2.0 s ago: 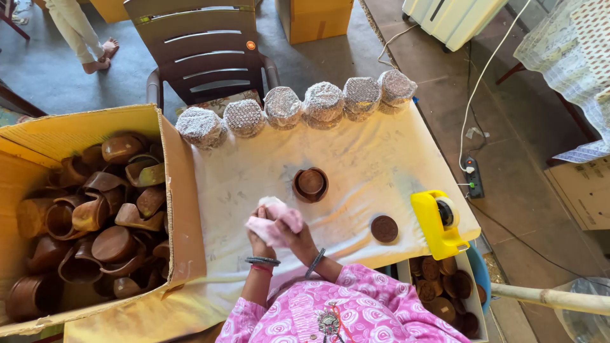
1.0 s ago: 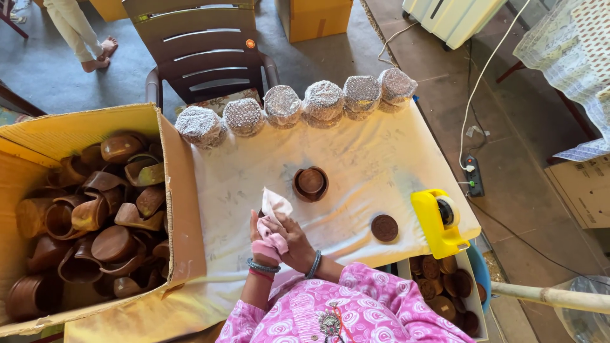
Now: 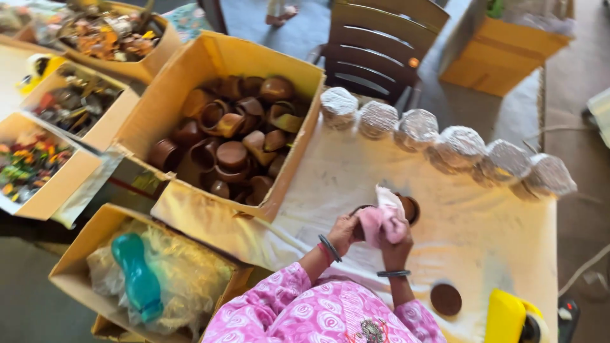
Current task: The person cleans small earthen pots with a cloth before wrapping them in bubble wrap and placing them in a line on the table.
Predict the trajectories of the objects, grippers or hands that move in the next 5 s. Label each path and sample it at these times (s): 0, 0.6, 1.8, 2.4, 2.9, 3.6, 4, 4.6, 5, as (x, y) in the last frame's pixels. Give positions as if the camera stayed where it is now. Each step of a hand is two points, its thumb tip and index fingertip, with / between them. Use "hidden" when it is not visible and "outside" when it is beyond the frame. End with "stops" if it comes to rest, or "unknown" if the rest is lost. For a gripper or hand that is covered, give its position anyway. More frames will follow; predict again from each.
pink cloth: (382, 217) (361, 219) (352, 226) (361, 221) (358, 223) (374, 217) (360, 227) (379, 217) (365, 221)
left hand: (360, 212)/(369, 210) (337, 205)/(363, 208) (340, 201)/(366, 214) (342, 214)/(359, 224) (349, 212)/(355, 216) (348, 207)/(369, 215) (347, 203)/(374, 207) (355, 210)/(370, 219) (353, 208)/(367, 217)
right hand: (382, 227)/(390, 218) (352, 228)/(358, 217) (343, 237)/(347, 223) (350, 224)/(358, 211) (356, 225)/(366, 218) (357, 224)/(370, 204) (348, 238)/(353, 223) (364, 227)/(371, 216) (356, 229)/(358, 221)

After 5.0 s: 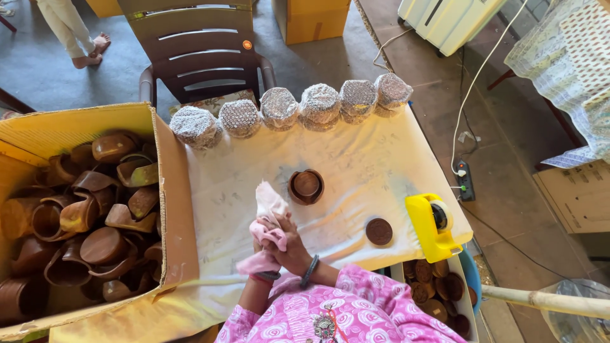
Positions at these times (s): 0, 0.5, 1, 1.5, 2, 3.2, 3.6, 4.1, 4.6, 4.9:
pink cloth: (268, 226) (272, 227) (276, 221) (281, 230) (268, 225) (275, 215) (275, 220) (323, 251) (324, 258) (331, 260)
round brown coaster: hidden hidden hidden (267, 216) hidden (254, 234) (270, 229) (283, 225) (302, 188) (304, 187)
left hand: (257, 215)/(273, 215) (253, 223)/(274, 223) (257, 217)/(277, 211) (253, 213)/(261, 212) (256, 217)/(279, 202) (249, 220)/(268, 205) (258, 223)/(275, 217) (278, 218)/(279, 219) (297, 192)/(288, 185) (293, 208)/(293, 204)
right hand: (264, 238)/(261, 230) (264, 242)/(261, 220) (266, 235)/(266, 215) (287, 221)/(286, 219) (263, 243)/(261, 223) (273, 231)/(269, 215) (269, 233)/(269, 212) (320, 250)/(323, 246) (323, 256)/(327, 248) (329, 257)/(331, 249)

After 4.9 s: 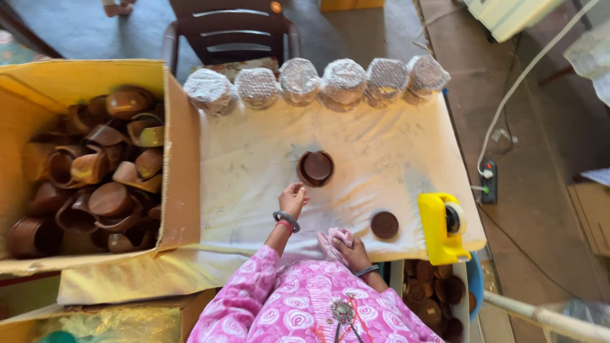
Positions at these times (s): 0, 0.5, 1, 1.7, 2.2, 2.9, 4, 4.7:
pink cloth: (335, 242) (392, 260) (378, 228) (268, 186) (269, 185) (277, 174) (291, 198) (303, 175)
round brown carved coaster: (384, 225) (387, 222) (347, 209) (258, 211) (260, 210) (263, 209) (262, 198) (275, 202)
left hand: (303, 187)/(302, 183) (376, 232)/(394, 212) (350, 214)/(347, 207) (240, 189)/(266, 175) (251, 186)/(266, 172) (263, 186)/(270, 174) (248, 190)/(250, 182) (273, 179)/(280, 174)
right hand: (334, 239)/(337, 232) (397, 256)/(399, 251) (385, 223)/(387, 219) (262, 200)/(260, 180) (267, 201)/(264, 182) (274, 180)/(279, 166) (280, 202)/(284, 195) (291, 184)/(297, 176)

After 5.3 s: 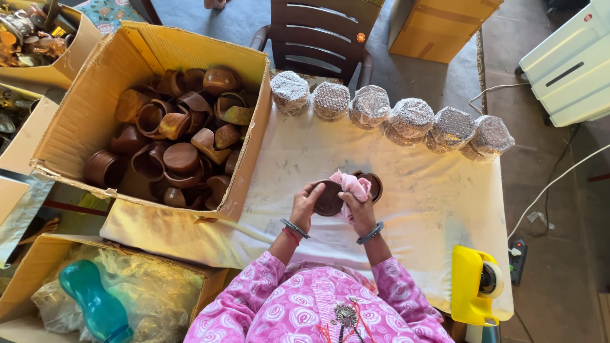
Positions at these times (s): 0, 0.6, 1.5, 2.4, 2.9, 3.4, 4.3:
pink cloth: (353, 188) (344, 200) (320, 205) (346, 189) (327, 221) (349, 194) (361, 195)
round brown carved coaster: (327, 198) (308, 184) (316, 186) (324, 198) (313, 189) (331, 211) (336, 202)
left hand: (321, 186)/(326, 182) (285, 174)/(309, 166) (304, 181)/(316, 171) (316, 188)/(320, 188) (302, 187)/(306, 190) (329, 195)/(334, 191) (326, 197)/(328, 188)
right hand: (345, 194)/(352, 189) (335, 203)/(342, 195) (316, 211)/(319, 195) (336, 189)/(339, 188) (322, 227)/(323, 211) (340, 198)/(343, 190) (345, 199)/(353, 195)

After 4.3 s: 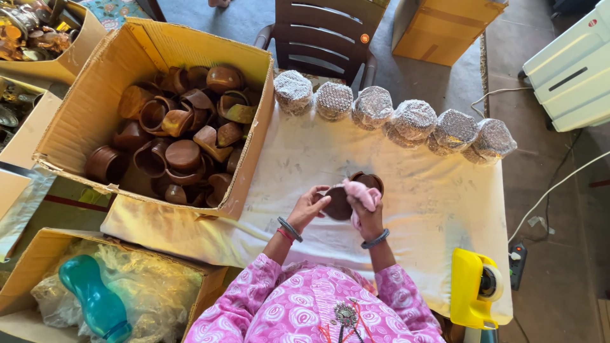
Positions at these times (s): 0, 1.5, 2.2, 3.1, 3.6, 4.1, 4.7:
pink cloth: (362, 196) (328, 190) (332, 200) (391, 254) (390, 253) (419, 234) (419, 234)
round brown carved coaster: (337, 203) (319, 201) (316, 201) (355, 185) stops
brown pot-shaped coaster holder: (368, 186) (368, 186) (368, 186) (368, 186) (368, 186) (368, 186) (354, 187)
left hand: (327, 197)/(330, 189) (308, 183)/(324, 173) (314, 190)/(321, 181) (342, 187)/(339, 180) (321, 227)/(324, 229) (316, 234)/(322, 236) (319, 234)/(324, 236)
right hand: (347, 200)/(355, 197) (325, 200)/(328, 184) (331, 209)/(334, 194) (390, 258)/(402, 252) (394, 252)/(406, 249) (362, 209)/(378, 181) (348, 197)/(364, 171)

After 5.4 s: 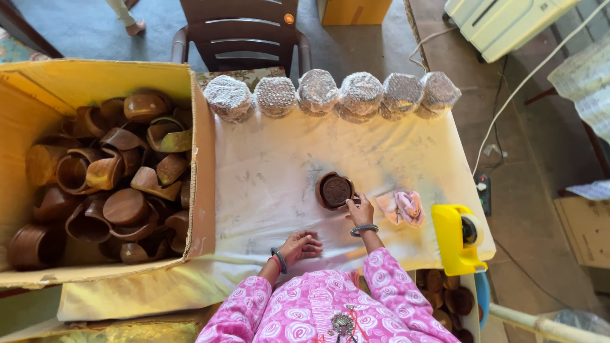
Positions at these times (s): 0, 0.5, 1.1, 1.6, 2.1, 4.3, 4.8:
left hand: (310, 234)/(317, 234) (302, 231)/(309, 229) (306, 233)/(313, 232) (294, 228)/(299, 227) (302, 232)/(308, 230) outside outside
right hand: (347, 198)/(353, 190) (359, 226)/(360, 222) (430, 303)/(432, 296) (408, 300)/(415, 284) (428, 285)/(433, 282) unknown

